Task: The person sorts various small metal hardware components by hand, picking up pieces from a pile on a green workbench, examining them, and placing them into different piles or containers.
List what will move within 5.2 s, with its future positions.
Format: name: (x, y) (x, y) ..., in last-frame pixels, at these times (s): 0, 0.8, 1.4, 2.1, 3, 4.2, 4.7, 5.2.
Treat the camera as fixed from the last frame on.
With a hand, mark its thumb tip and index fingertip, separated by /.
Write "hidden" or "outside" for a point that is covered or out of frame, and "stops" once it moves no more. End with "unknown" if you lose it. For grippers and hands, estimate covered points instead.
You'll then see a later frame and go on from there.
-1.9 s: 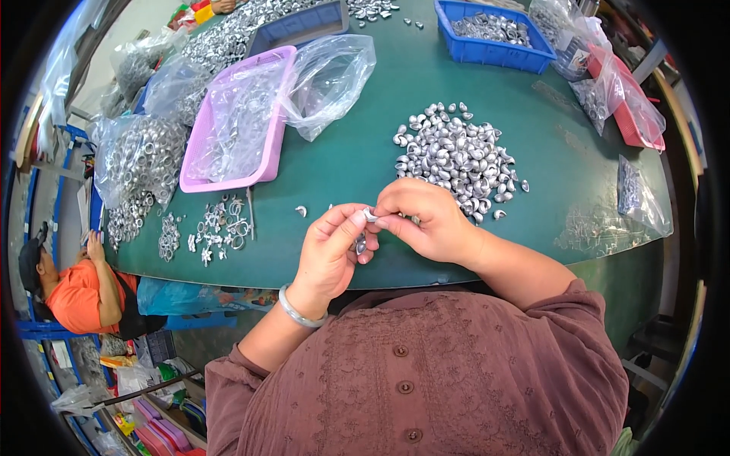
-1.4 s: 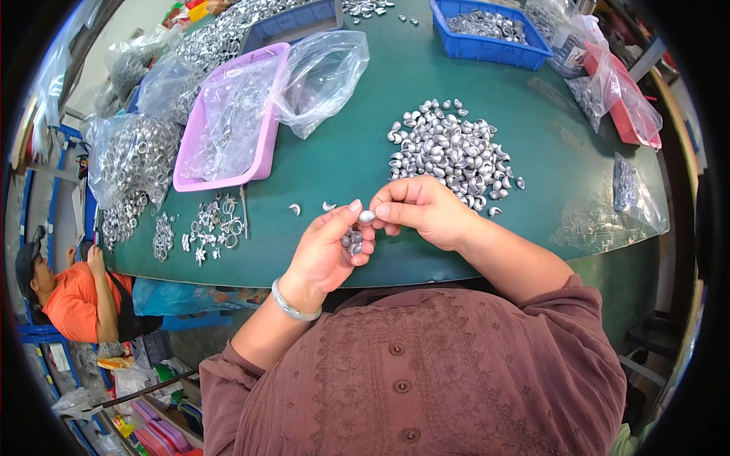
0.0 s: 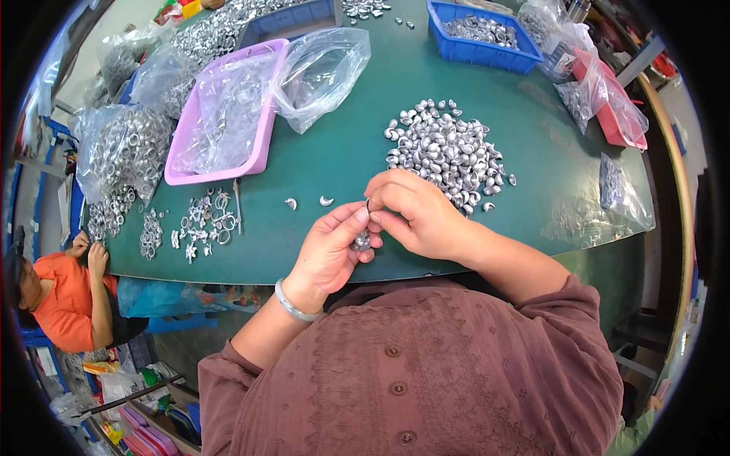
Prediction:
handful of silver metal shells: (360, 241) (354, 246) (353, 247) (355, 239) (352, 230) (345, 232) (344, 227) (339, 232)
silver teardrop metal shell: (367, 205) (363, 218) (373, 207) (357, 223) hidden hidden hidden hidden
left hand: (360, 208)/(373, 207) (347, 213)/(372, 220) (353, 211)/(380, 219) (354, 194)/(365, 212) (344, 193)/(360, 213) (335, 201)/(351, 206) (329, 191)/(360, 193) (327, 199)/(359, 199)
right hand: (378, 217)/(380, 210) (373, 226)/(374, 212) (387, 202)/(377, 207) (374, 223)/(374, 218) (408, 184)/(405, 177) (390, 192)/(382, 191) (396, 183)/(389, 187) (390, 188)/(385, 190)

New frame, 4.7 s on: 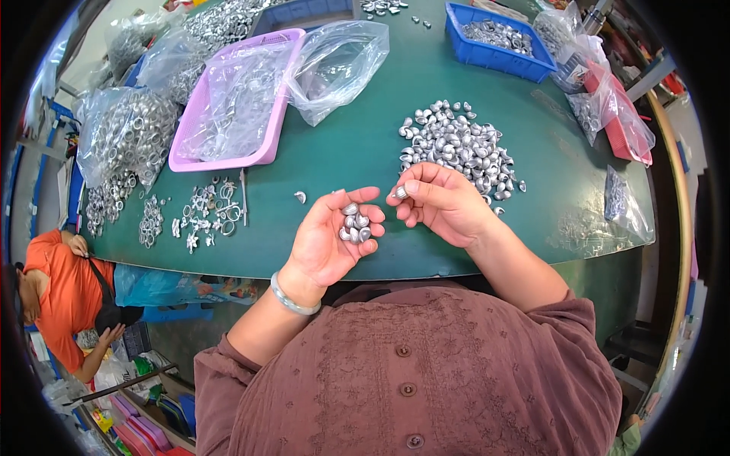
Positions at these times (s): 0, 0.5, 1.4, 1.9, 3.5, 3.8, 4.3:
handful of silver metal shells: (355, 225) (351, 229) (361, 241) (361, 238) (347, 233) (340, 238) (360, 239)
silver teardrop metal shell: (400, 193) (396, 196) (367, 213) (378, 210) hidden hidden hidden
left hand: (342, 187)/(373, 191) (339, 194)/(372, 197) (357, 209)/(378, 208) (360, 205)/(379, 211) (344, 209)/(367, 210) (332, 210)/(353, 216) (363, 203)/(378, 207)
right hand: (412, 183)/(404, 186) (406, 187)/(401, 189) (400, 219)/(392, 202) (390, 213)/(384, 211) (433, 179)/(428, 173) (410, 195)/(412, 186) (384, 215)/(384, 206)

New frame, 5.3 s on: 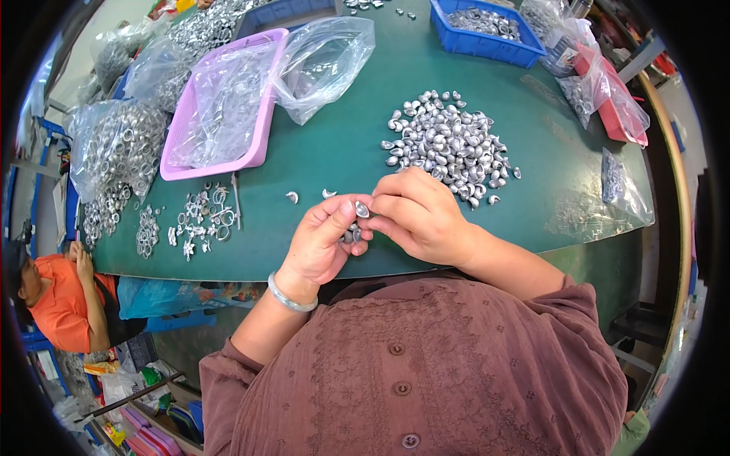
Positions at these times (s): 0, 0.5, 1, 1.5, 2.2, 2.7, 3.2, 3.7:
handful of silver metal shells: (350, 234) (352, 236) (343, 236) (343, 246) (349, 249) (342, 243) (323, 243) (303, 219)
silver teardrop metal shell: (362, 210) (366, 210) (354, 208) (332, 229) (341, 230) (348, 212) (344, 206) (354, 212)
left hand: (347, 199)/(370, 201) (348, 200)/(370, 208) (341, 201)/(360, 214) (335, 212)/(350, 226) (348, 216)/(360, 231) (337, 214)/(351, 224) (316, 216)/(335, 217) (286, 193)/(313, 191)
right hand: (376, 222)/(373, 206) (379, 215)/(378, 212) (369, 196)/(359, 205) (352, 220)/(354, 220) (364, 222)/(362, 222) (369, 204)/(368, 204) (359, 200)/(360, 195) (356, 198)/(356, 194)

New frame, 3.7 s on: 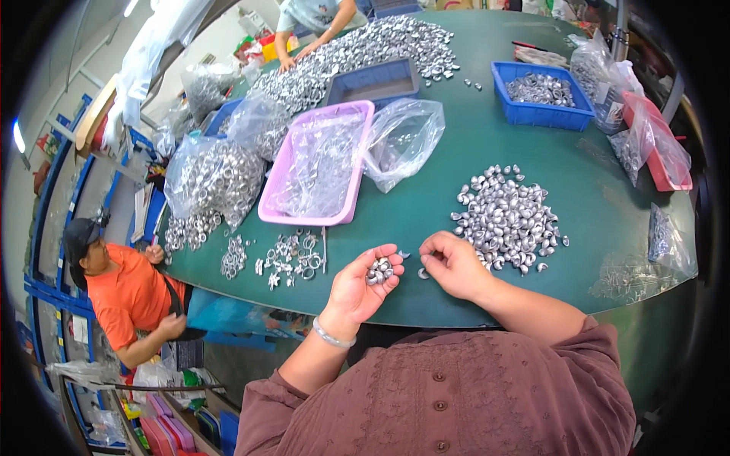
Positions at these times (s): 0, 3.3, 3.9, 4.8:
handful of silver metal shells: (380, 271) (402, 137) stops
left hand: (368, 248)/(391, 249) (166, 396)/(178, 392) (321, 260)/(300, 215) (322, 396)/(303, 378)
right hand: (425, 259)/(426, 255) (560, 242)/(560, 229) (570, 242)/(569, 231) (582, 201)/(578, 189)

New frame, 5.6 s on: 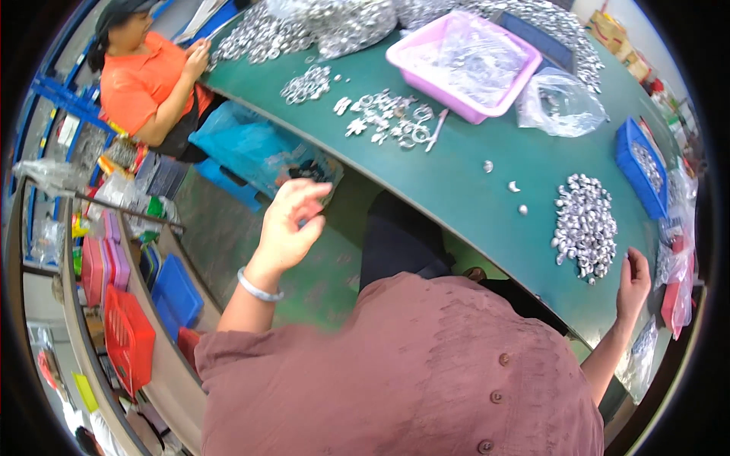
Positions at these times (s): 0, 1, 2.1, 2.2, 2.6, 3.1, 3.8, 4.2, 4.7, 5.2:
silver teardrop metal shell: hidden hidden hidden hidden (580, 224) (573, 218) (574, 224) (577, 230) (567, 229) (564, 224)
left hand: (314, 224)/(325, 187) (307, 244)/(310, 227) (355, 213)/(355, 205) (334, 288)/(337, 285) (322, 388)/(315, 384) (356, 263)/(336, 268) (417, 169)/(373, 177) (452, 106)/(466, 125) (456, 140)/(455, 95) (413, 157)/(403, 104)
right hand: (628, 261)/(630, 250) (606, 244)/(607, 235) (597, 246)/(601, 235) (596, 241)/(601, 229) (582, 233)/(583, 219) (574, 228)/(576, 214) (573, 233)/(576, 218) (579, 238)/(582, 225) (569, 236)/(570, 223) (568, 233)/(569, 219)

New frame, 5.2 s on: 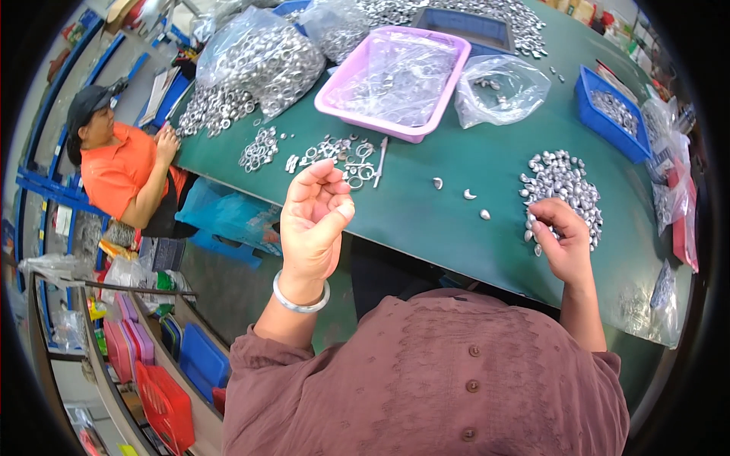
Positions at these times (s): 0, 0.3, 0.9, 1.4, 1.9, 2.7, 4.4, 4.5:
silver teardrop metal shell: (532, 218) (526, 216) (503, 214) (503, 214) (505, 213) (465, 211) stops
left hand: (349, 208)/(329, 161) (302, 238)/(280, 208) (261, 276)/(247, 243) (260, 286)/(246, 247) (257, 278)/(262, 273) (300, 278)/(298, 266) (462, 208)/(480, 196) (461, 208)/(479, 195)
right hand: (538, 225)/(535, 211) (532, 224)/(526, 209) (511, 221)/(502, 205) (510, 220)/(501, 207) (512, 219)/(504, 205) (476, 212)/(469, 206) (540, 203)/(539, 197) (541, 200)/(540, 193)

